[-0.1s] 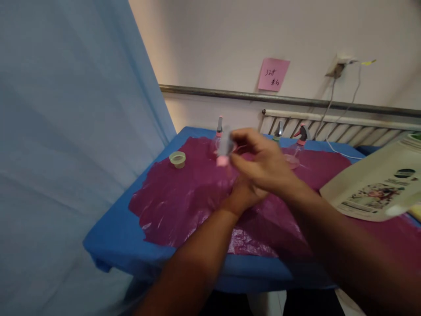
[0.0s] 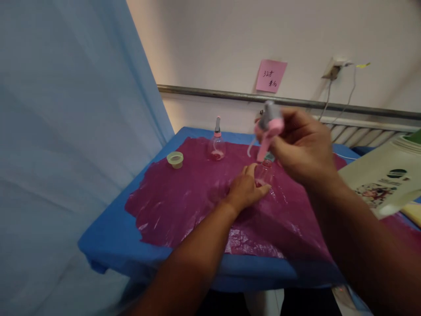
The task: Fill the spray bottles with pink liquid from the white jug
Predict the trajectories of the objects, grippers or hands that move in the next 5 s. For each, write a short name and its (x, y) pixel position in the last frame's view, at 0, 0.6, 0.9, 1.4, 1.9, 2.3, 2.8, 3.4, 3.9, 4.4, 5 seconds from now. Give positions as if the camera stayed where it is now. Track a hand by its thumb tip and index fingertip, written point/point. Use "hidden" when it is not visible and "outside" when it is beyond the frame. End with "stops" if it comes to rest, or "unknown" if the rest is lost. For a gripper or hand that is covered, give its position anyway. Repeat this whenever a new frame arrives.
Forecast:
pink and grey spray head: (269, 125) (277, 152) (276, 156) (276, 155) (277, 155) (272, 157) (267, 154) (271, 156) stops
right hand: (255, 136)/(259, 125) (267, 157)/(272, 152) (266, 165)/(268, 160) (267, 163)/(266, 157) (268, 163)/(265, 160) (266, 163)/(267, 158) (260, 162)/(268, 156) (267, 163)/(266, 159) (264, 162)/(270, 156) (254, 166)/(266, 159) (272, 161)/(270, 151)

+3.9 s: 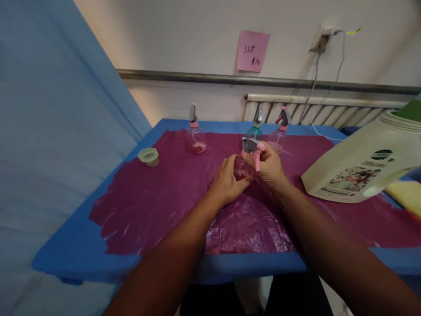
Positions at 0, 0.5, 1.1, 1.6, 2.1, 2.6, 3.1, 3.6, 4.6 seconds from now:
clear pink bottle: (243, 167) (241, 167) (243, 167) (245, 170) (248, 174) (229, 144) (221, 143) stops
pink and grey spray head: (253, 147) (250, 147) (252, 147) (251, 147) (250, 151) (235, 113) (223, 117) stops
clear green bottle: (254, 133) (254, 133) (254, 133) (254, 133) (254, 133) (254, 133) (254, 133) (254, 133) (248, 172)
green and grey spray head: (258, 115) (258, 115) (258, 115) (258, 115) (258, 115) (258, 115) (258, 115) (258, 115) (258, 147)
right hand: (242, 156)/(250, 148) (232, 161)/(246, 152) (250, 154)/(249, 143) (249, 156)/(250, 140) (248, 162)/(250, 142) (228, 126)/(237, 119) (219, 132)/(229, 121) (252, 124)/(261, 112) (248, 158)/(257, 146)

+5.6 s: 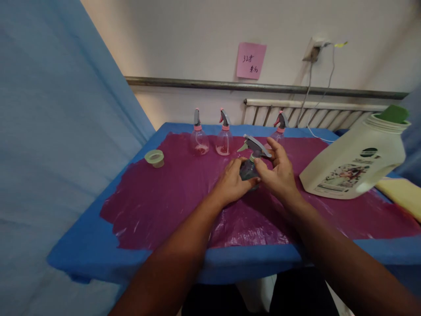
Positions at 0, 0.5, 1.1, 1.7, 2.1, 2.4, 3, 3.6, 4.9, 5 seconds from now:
white detergent jug: (354, 160) (354, 160) (354, 160) (354, 160) (354, 160) (354, 160) (354, 160) (348, 158) (312, 155) (313, 156)
green and grey spray head: (255, 147) (256, 148) (269, 133) (264, 136) (176, 199) (165, 207) (175, 202) stops
right hand: (254, 160)/(265, 138) (253, 162)/(264, 138) (266, 147)/(272, 119) (264, 149)/(273, 102) (182, 187)/(156, 183) (168, 195)/(146, 195) (281, 196)/(279, 184) (356, 167)/(365, 159) (326, 141)/(322, 142) (325, 141)/(322, 143)

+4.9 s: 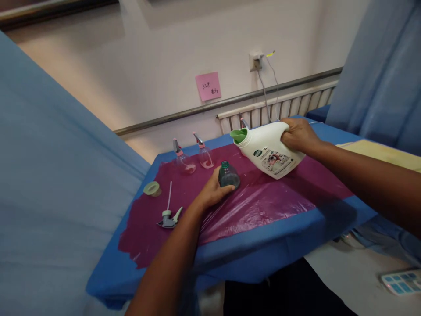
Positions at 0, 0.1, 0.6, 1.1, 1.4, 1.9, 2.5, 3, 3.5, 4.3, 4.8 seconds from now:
white detergent jug: (271, 149) (273, 149) (275, 147) (269, 152) (265, 155) (258, 159) (256, 160) (255, 161) stops
clear green bottle: (228, 177) (228, 177) (230, 177) (229, 178) (220, 177) (200, 177) (197, 176) stops
left hand: (237, 187)/(228, 166) (237, 188)/(226, 166) (237, 189)/(227, 168) (237, 187)/(227, 167) (228, 185)/(217, 167) (208, 188)/(198, 164) (200, 190)/(195, 166) (194, 190)/(197, 166) (190, 190)/(197, 165) (185, 189)/(198, 164) (186, 189)/(199, 165)
right hand: (280, 134)/(278, 136) (279, 134)/(279, 136) (281, 132)/(280, 133) (271, 136)/(271, 134) (268, 138)/(269, 137) (262, 140)/(262, 140) (252, 142)/(256, 140) (253, 142)/(255, 142) (252, 142)/(254, 142) (250, 144)/(250, 142) (248, 146)/(250, 144)

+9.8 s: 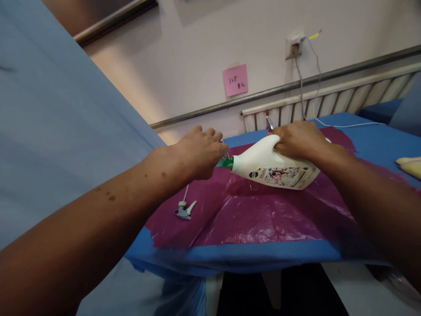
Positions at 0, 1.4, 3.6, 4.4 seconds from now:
white detergent jug: (276, 164) (324, 159) stops
clear green bottle: (222, 161) (242, 174) hidden hidden
green and grey spray head: (184, 211) (184, 211) (184, 211) (175, 198)
left hand: (207, 164)/(221, 154) (249, 185)/(237, 166) unknown

